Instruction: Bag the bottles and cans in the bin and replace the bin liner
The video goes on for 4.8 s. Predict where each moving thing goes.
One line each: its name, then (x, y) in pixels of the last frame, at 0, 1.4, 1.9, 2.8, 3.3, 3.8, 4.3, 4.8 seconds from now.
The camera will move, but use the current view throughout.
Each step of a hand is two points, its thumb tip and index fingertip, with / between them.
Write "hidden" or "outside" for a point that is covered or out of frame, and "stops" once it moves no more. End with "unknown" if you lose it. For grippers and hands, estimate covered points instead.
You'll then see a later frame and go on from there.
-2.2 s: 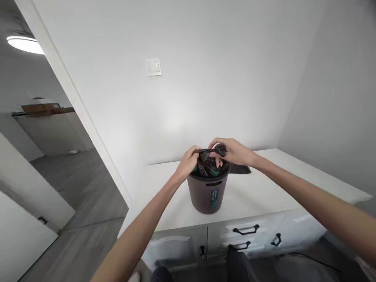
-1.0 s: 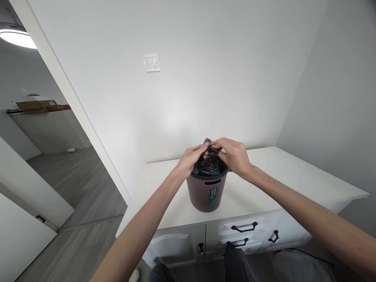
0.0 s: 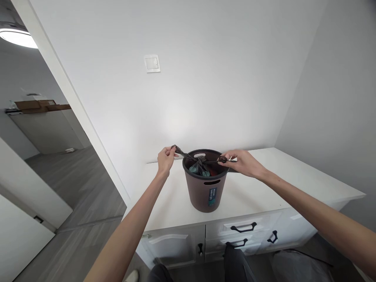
mauve plastic waste bin: (206, 183) (206, 183) (206, 183) (209, 178) (198, 172) (204, 175) stops
filled black bin bag: (203, 167) (259, 137) (273, 174) (266, 175) stops
empty black bin liner: (238, 166) (238, 166) (238, 166) (238, 166) (238, 166) (238, 166) (231, 203) (229, 232)
left hand: (176, 147)/(175, 151) (164, 173)/(165, 177) (163, 193)/(163, 196) (165, 196)/(166, 199) (166, 195)/(167, 199) (167, 195)/(167, 199) (197, 210)/(196, 206) (216, 208)/(213, 218)
right hand: (219, 164)/(229, 167) (281, 114)/(283, 120) (263, 170)/(261, 167) (221, 202)/(224, 181) (215, 185)/(214, 173) unknown

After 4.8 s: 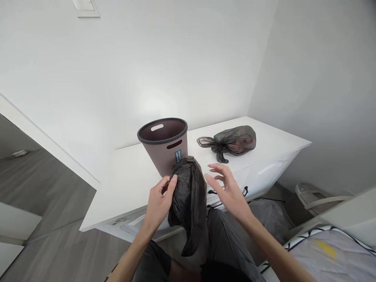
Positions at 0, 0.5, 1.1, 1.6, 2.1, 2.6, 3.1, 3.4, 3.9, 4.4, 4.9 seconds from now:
empty black bin liner: (189, 200) (182, 196) (182, 185) (166, 181) (109, 180) (68, 189) (52, 174) (101, 100) (136, 116) (143, 123) (160, 133)
left hand: (179, 179)/(178, 190) (166, 181)/(165, 182) (144, 183)/(150, 161) (102, 181)/(109, 162) (110, 158)/(123, 144) (84, 164)/(110, 136) outside/(27, 39) unknown
right hand: (207, 176)/(208, 168) (200, 178)/(205, 183) (218, 180)/(223, 184) (242, 177)/(246, 181) (161, 235)/(123, 239) (167, 185)/(136, 176) (142, 146)/(137, 126) (147, 112)/(149, 96) (160, 127)/(151, 120) (147, 135)/(145, 133) (165, 105)/(166, 118)

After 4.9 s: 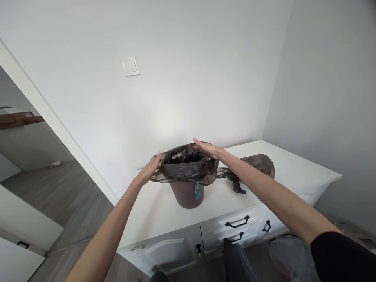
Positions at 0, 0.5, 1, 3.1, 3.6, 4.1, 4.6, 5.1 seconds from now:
mauve plastic waste bin: (187, 183) (187, 183) (187, 183) hidden hidden (224, 150) stops
empty black bin liner: (186, 164) (185, 169) (187, 172) hidden hidden (224, 144) stops
left hand: (164, 152)/(166, 156) (164, 187)/(163, 182) (163, 203)/(168, 196) (159, 206)/(159, 200) (158, 207)/(158, 201) (159, 209)/(159, 202) stops
right hand: (190, 139)/(189, 148) (209, 158)/(209, 167) (215, 186)/(210, 181) unknown

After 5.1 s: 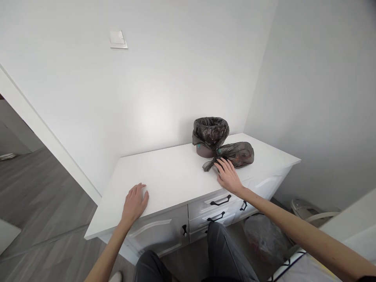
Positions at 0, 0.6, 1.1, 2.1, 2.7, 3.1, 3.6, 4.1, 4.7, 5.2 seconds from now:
filled black bin bag: (234, 155) (235, 154) (238, 158) (193, 168) (194, 165) (193, 167) (194, 167) (197, 168) (194, 174) (182, 176)
left hand: (146, 193)/(145, 187) (146, 193)/(146, 187) (147, 193)/(146, 188) (182, 190)/(181, 185) (177, 180)/(176, 184) (169, 184)/(168, 188) (184, 191)/(182, 179) (184, 171)/(181, 177) (174, 164)/(174, 170) unknown
right hand: (221, 174)/(215, 163) (226, 172)/(221, 163) (221, 177)/(218, 167) (197, 188)/(194, 185) (199, 178)/(198, 178) (201, 171)/(199, 167) (193, 177)/(192, 170) (193, 192)/(187, 183) (193, 194)/(191, 180) (190, 208)/(184, 204)

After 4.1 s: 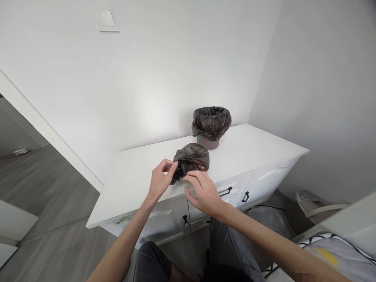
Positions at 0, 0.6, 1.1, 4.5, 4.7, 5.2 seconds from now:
filled black bin bag: (192, 161) (188, 167) (178, 169) (177, 169) (176, 168) (174, 172)
clear bottle with teal cap: hidden hidden hidden (160, 167) (160, 169) (150, 173)
left hand: (178, 164)/(175, 170) (168, 157)/(168, 162) unknown
right hand: (188, 186)/(181, 176) (189, 187)/(187, 173) (187, 200)/(181, 196) (185, 187)/(178, 184) stops

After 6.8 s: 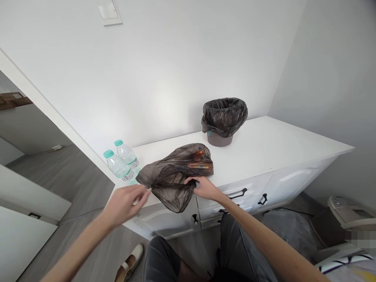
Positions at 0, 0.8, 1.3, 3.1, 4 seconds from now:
filled black bin bag: (177, 173) (183, 185) (191, 179) (190, 179) (190, 170)
orange soda can: hidden (199, 170) (137, 186) (120, 190) (120, 190)
left hand: (147, 188)/(139, 197) (202, 176)/(201, 163) (133, 192)/(127, 180) (127, 205)/(107, 199) (203, 155)/(192, 141)
right hand: (193, 188)/(184, 186) (214, 166)/(215, 161) (219, 160)/(219, 163) (220, 166)/(220, 167) (219, 159)/(219, 162)

